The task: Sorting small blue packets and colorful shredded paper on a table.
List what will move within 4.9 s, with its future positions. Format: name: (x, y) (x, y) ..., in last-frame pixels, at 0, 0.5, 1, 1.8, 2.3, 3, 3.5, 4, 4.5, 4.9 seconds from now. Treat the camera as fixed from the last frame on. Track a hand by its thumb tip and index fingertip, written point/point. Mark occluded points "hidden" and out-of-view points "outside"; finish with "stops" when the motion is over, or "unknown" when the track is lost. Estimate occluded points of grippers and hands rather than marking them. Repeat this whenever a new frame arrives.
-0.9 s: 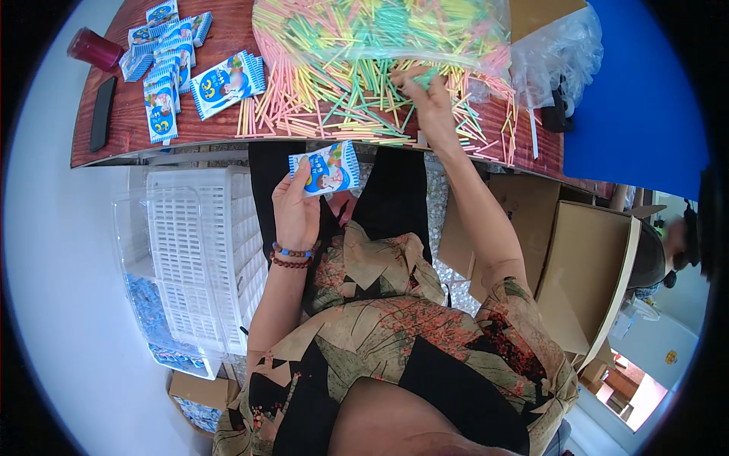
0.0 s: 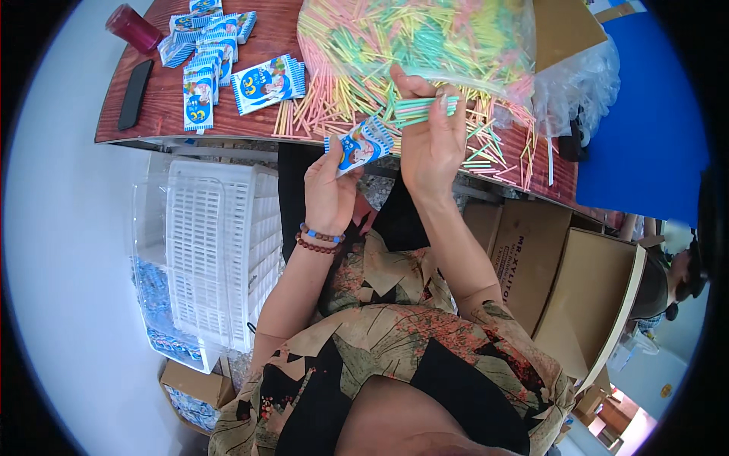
small blue printed packet: (360, 146) (360, 139) (323, 120) (201, 100) (197, 105) stops
bunch of green sticks: (424, 109) (395, 126) hidden hidden hidden hidden hidden hidden hidden hidden
small blue printed packet: (263, 83) (263, 83) (263, 83) (263, 83) (263, 83) (254, 71) (235, 86) (290, 120) (324, 172) (335, 171)
left hand: (331, 140)/(348, 144) (331, 137)/(350, 137) (300, 130)/(323, 112) (228, 111)/(180, 106) (259, 96)/(225, 91) (244, 95)/(238, 91) (227, 100)/(228, 120) (263, 131)/(268, 121) (307, 170)/(311, 164) (308, 166)/(317, 164)
right hand: (445, 101)/(437, 92) (408, 120)/(398, 111) (341, 120)/(351, 79) (203, 92)/(209, 77) (354, 81)/(350, 76) (345, 95)/(342, 87) (314, 97)/(308, 87) (319, 113)/(331, 122) (346, 172)/(344, 169) (356, 169)/(361, 174)

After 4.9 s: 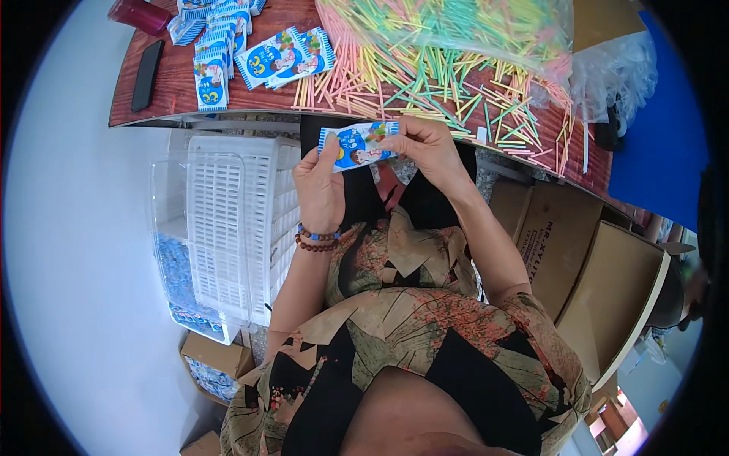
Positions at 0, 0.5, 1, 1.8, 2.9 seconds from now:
right hand: (382, 144)/(388, 149) (379, 172)/(375, 145) (399, 153)/(392, 136) (428, 113)/(410, 80) (463, 71)/(461, 67)

